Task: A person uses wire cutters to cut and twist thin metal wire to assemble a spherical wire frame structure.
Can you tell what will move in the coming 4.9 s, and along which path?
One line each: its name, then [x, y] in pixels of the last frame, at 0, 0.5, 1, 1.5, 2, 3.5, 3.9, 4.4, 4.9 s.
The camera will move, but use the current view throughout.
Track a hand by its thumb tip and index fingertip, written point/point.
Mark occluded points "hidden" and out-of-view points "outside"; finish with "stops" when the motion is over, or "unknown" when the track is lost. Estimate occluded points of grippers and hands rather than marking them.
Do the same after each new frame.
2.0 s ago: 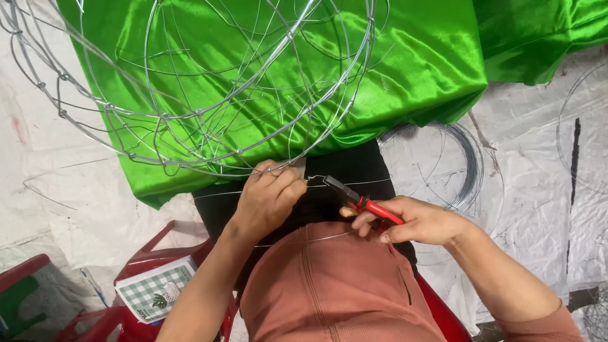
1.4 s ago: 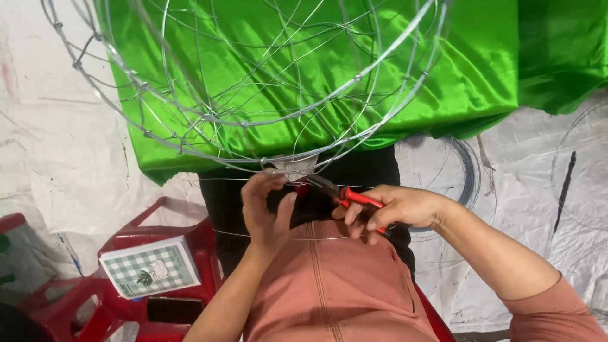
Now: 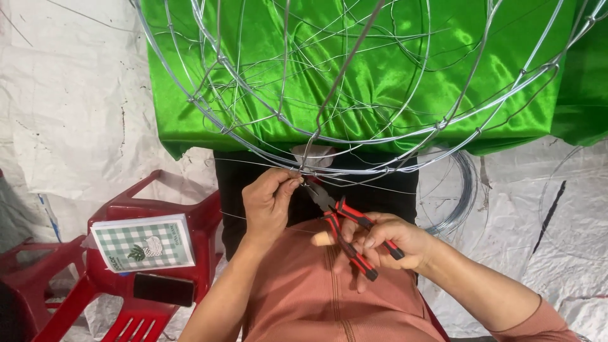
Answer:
red-handled wire cutter pliers: [337, 215] [334, 213] [329, 214] [331, 207] [337, 201] [352, 231] [342, 222] [333, 220] [341, 222]
spherical wire frame: [342, 71] [336, 72] [334, 74] [338, 65] [348, 64] [363, 60] [357, 60] [345, 63] [331, 76]
left hand: [297, 177]/[299, 178] [296, 177]/[297, 181] [287, 172]/[295, 178] [283, 167]/[292, 174] [294, 174]/[300, 179] [294, 169]/[301, 164] [296, 167]/[304, 165] [287, 172]/[290, 174] [291, 178]/[295, 172]
right hand: [366, 246]/[342, 237] [359, 246]/[334, 240] [337, 254]/[324, 250] [341, 232]/[333, 231] [362, 207]/[361, 202] [391, 265]/[364, 258] [385, 254]/[366, 246] [372, 237]/[359, 239] [378, 249]/[358, 246]

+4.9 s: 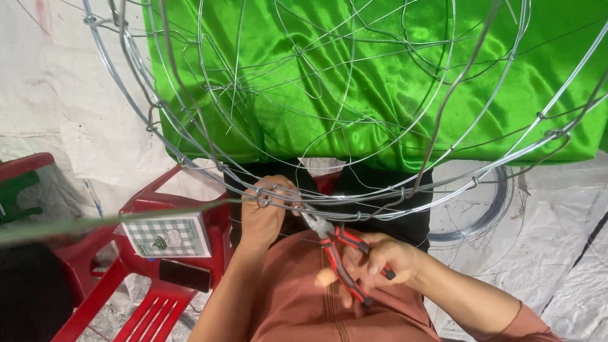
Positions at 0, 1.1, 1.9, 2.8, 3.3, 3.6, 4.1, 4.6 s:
red-handled wire cutter pliers: [336, 241] [339, 233] [346, 228] [356, 217] [361, 232] [441, 162] [577, 142] [405, 209]
spherical wire frame: [333, 90] [341, 91] [336, 89] [344, 93] [338, 91] outside hidden outside
left hand: [285, 197]/[291, 189] [297, 186]/[308, 184] [308, 189]/[318, 186] [324, 192]/[336, 191] [309, 202]/[329, 191] [372, 241]/[371, 128] [453, 138]/[442, 120] [360, 189]/[353, 177]
right hand: [372, 273]/[351, 269] [364, 280]/[332, 260] [358, 271]/[334, 262] [362, 231]/[360, 229] [392, 234]/[392, 230] [475, 191]/[453, 194] outside [426, 241]/[389, 210]

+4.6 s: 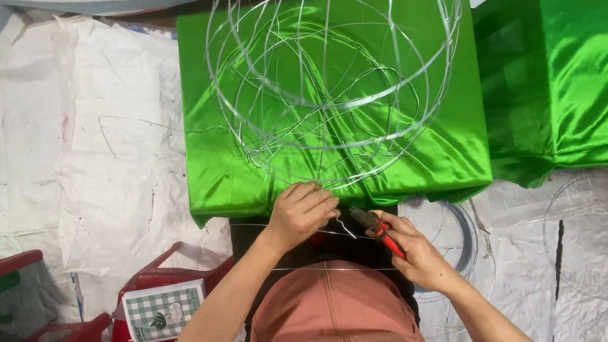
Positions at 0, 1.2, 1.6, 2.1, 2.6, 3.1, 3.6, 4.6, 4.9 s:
red-handled wire cutter pliers: [379, 231] [460, 187] outside outside outside outside [377, 168] [373, 157] [373, 157]
spherical wire frame: [331, 85] [334, 72] [330, 61] [343, 62] [324, 3] [310, 27] [316, 48] [314, 51] [312, 46]
left hand: [342, 209]/[335, 202] [255, 185]/[235, 164] [237, 189]/[235, 190] [236, 200]/[235, 198] [244, 207]/[240, 201] [298, 151]/[303, 137] [317, 160]/[320, 151] [301, 159]/[309, 161] [307, 159]/[315, 161]
right hand: [400, 255]/[367, 233] [399, 198]/[418, 174] [364, 64]/outside outside outside [412, 24]/outside [380, 196]/[376, 183] [297, 150]/[291, 158] [298, 141]/[294, 149]

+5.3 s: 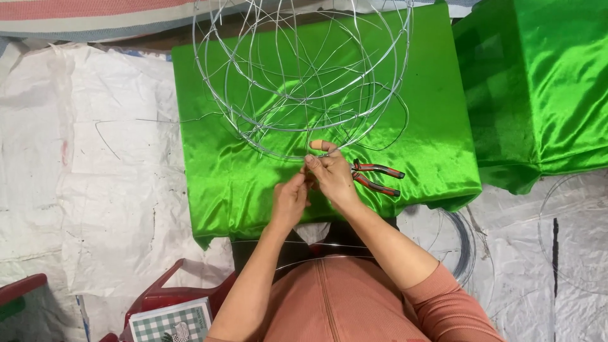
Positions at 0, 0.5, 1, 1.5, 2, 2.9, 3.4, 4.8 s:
red-handled wire cutter pliers: [369, 175] [369, 175] [369, 175] [355, 170] [359, 169] [364, 190] [338, 206] [332, 202]
spherical wire frame: [302, 66] [299, 68] [297, 71] [300, 71] [298, 72] [301, 77] [309, 75] [309, 76]
left hand: [304, 185]/[313, 186] [316, 191]/[324, 186] [313, 192]/[321, 188] [303, 191]/[315, 180] [311, 203]/[318, 198] [311, 203]/[319, 199] [313, 202]/[318, 209] [311, 200]/[318, 206]
right hand: [306, 157]/[305, 170] [310, 154]/[306, 167] [307, 174]/[304, 170] [362, 180]/[363, 170] [371, 188]/[375, 180] [365, 219]/[370, 214] [353, 231]/[348, 228] [350, 223]/[344, 226]

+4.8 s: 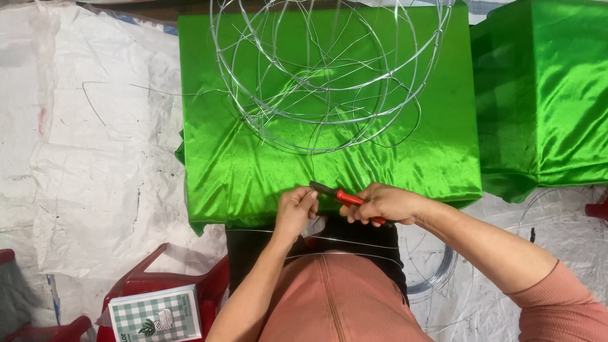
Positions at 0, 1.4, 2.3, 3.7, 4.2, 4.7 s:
red-handled wire cutter pliers: [344, 197] [346, 205] [355, 210] [357, 209] [347, 207] [345, 206]
spherical wire frame: [325, 65] [338, 71] [330, 68] stops
left hand: [315, 193]/[321, 199] [323, 201]/[324, 204] [325, 204]/[330, 208] [327, 211]/[330, 206] [319, 205]/[325, 203] [317, 205]/[321, 199]
right hand: [356, 219]/[349, 221] [362, 233]/[357, 221] [367, 239]/[354, 229] [369, 240]/[360, 230] [357, 237]/[347, 227] [356, 236]/[347, 227]

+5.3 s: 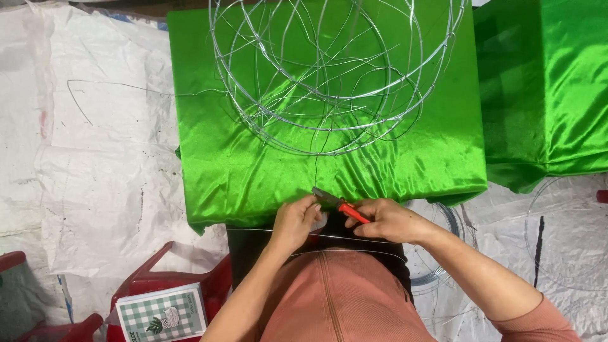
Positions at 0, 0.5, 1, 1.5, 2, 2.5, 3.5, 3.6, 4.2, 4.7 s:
red-handled wire cutter pliers: [344, 207] [359, 221] [396, 215] [400, 189] [401, 184] [400, 186] [398, 200] [391, 216] [373, 211] [366, 206]
spherical wire frame: [331, 65] [323, 61] [337, 46] [337, 44] [336, 43] [335, 44] [330, 46] [325, 53] [326, 64] [329, 65]
left hand: [318, 207]/[323, 208] [323, 179]/[328, 170] [395, 153]/[396, 136] [395, 149]/[395, 130] [394, 147]/[391, 131] [391, 151]/[389, 139] [377, 152]/[387, 148] [367, 157]/[376, 153] [338, 196]/[343, 176] [341, 202]/[342, 181]
right hand: [355, 235]/[347, 227] [370, 255]/[355, 247] [386, 236]/[384, 219] [392, 195]/[397, 191] [394, 191]/[397, 189] [395, 189]/[399, 183] [400, 215]/[403, 206] [390, 237]/[394, 222] [385, 239]/[371, 221] [382, 233]/[366, 220]

